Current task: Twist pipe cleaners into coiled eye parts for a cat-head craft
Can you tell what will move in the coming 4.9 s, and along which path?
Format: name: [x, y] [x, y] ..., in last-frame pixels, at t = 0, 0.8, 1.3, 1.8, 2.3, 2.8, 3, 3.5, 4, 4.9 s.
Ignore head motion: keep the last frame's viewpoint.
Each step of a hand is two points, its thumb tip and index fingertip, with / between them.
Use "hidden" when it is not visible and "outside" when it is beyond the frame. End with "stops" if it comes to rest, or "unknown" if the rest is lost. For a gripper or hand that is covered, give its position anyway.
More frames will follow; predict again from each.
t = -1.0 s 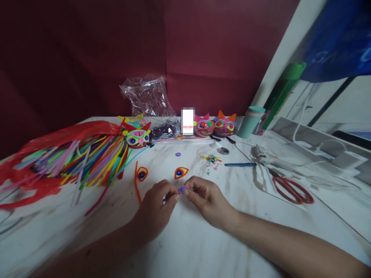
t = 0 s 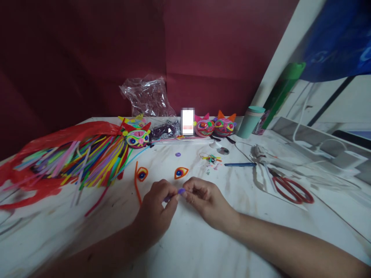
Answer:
purple pipe cleaner coil: [181, 191] [181, 194] [182, 188] [181, 196] [181, 190] [181, 197] [180, 194] [182, 190] [181, 194] [181, 198]
right hand: [181, 192]/[185, 199] [181, 195]/[185, 201] [182, 190]/[186, 196] [183, 197]/[185, 201] [182, 192]/[185, 199] [186, 197]/[184, 204] [183, 197]/[183, 202] [182, 191]/[186, 198] [182, 198]/[184, 203] [186, 198]/[185, 206]

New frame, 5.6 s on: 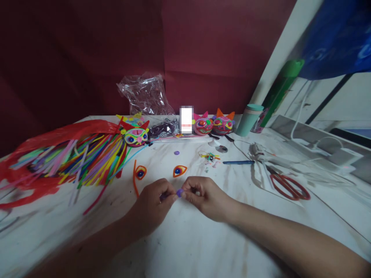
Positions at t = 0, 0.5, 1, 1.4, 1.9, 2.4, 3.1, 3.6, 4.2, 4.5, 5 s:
left hand: [174, 195]/[171, 203] [173, 190]/[169, 197] [174, 194]/[174, 199] [174, 196]/[172, 202] [176, 193]/[174, 200] [175, 196]/[174, 203] [174, 194]/[172, 201] [177, 195]/[172, 203] [179, 198]/[174, 204] [175, 188]/[172, 195] [176, 193]/[175, 199]
right hand: [179, 195]/[186, 200] [177, 196]/[181, 200] [180, 190]/[185, 198] [181, 195]/[182, 201] [180, 189]/[184, 196] [184, 195]/[184, 201] [179, 191]/[188, 198] [179, 192]/[189, 199] [182, 197]/[189, 203] [179, 187]/[181, 196] [180, 188]/[186, 196]

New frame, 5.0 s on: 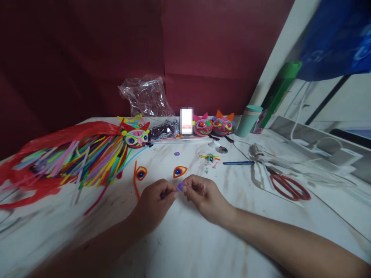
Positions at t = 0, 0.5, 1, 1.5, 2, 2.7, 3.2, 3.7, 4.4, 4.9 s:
purple pipe cleaner coil: [180, 187] [180, 197] [178, 190] [179, 190] [179, 195] [176, 188] [175, 186] [176, 186] [173, 185] [176, 187]
right hand: [180, 187]/[185, 196] [186, 199]/[185, 205] [177, 196]/[181, 200] [179, 191]/[186, 198] [179, 200]/[181, 204] [178, 192]/[179, 196] [177, 191]/[173, 191] [175, 190]/[179, 194] [179, 187]/[179, 193] [178, 190]/[179, 196]

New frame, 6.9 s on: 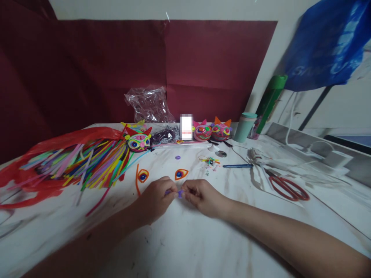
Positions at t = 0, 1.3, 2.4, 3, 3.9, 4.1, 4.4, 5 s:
purple pipe cleaner coil: [180, 193] [179, 185] [181, 194] [176, 180] [181, 194] [181, 191] [178, 183] [181, 188]
left hand: [175, 193]/[176, 199] [176, 187]/[175, 194] [176, 193]/[178, 199] [173, 182]/[172, 188] [175, 195]/[176, 201] [174, 192]/[174, 198] [175, 186]/[174, 192] [175, 189]/[176, 195]
right hand: [182, 194]/[186, 200] [179, 190]/[180, 193] [186, 195]/[184, 201] [179, 190]/[180, 190] [186, 196]/[183, 202] [180, 194]/[183, 199] [180, 187]/[180, 192] [183, 190]/[187, 197]

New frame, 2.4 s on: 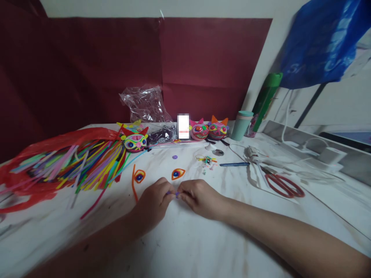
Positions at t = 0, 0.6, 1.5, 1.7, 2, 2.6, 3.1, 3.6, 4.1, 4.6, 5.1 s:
purple pipe cleaner coil: [177, 194] [171, 180] [177, 194] [176, 191] [173, 183] [176, 188] [179, 181] [176, 188] [177, 184] [175, 190] [177, 194]
left hand: [172, 193]/[173, 200] [168, 182]/[166, 188] [171, 196]/[171, 202] [169, 193]/[169, 198] [170, 186]/[169, 192] [170, 189]/[171, 196] [174, 187]/[173, 184] [173, 187]/[172, 190] [173, 188]/[170, 196] [173, 190]/[170, 196] [172, 195]/[173, 201]
right hand: [181, 195]/[180, 201] [173, 191]/[175, 190] [181, 197]/[179, 203] [175, 194]/[178, 199] [175, 188]/[175, 192] [178, 190]/[182, 197] [178, 180]/[184, 188] [175, 190]/[184, 196] [175, 187]/[183, 193] [176, 193]/[183, 200] [176, 185]/[181, 193]

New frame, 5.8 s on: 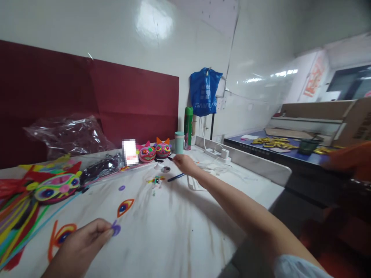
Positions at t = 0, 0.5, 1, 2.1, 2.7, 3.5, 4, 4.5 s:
purple pipe cleaner coil: [116, 229] [115, 228] [114, 227] [109, 227] stops
white hot glue gun: [187, 167] [191, 164] [189, 149] [145, 221] stops
right hand: [172, 164]/[172, 164] [194, 165]/[196, 162] [186, 155]/[182, 158] [156, 226]/[160, 225] [157, 225]/[153, 226] [157, 224]/[154, 225] [157, 226]/[155, 228] [157, 225]/[160, 227]

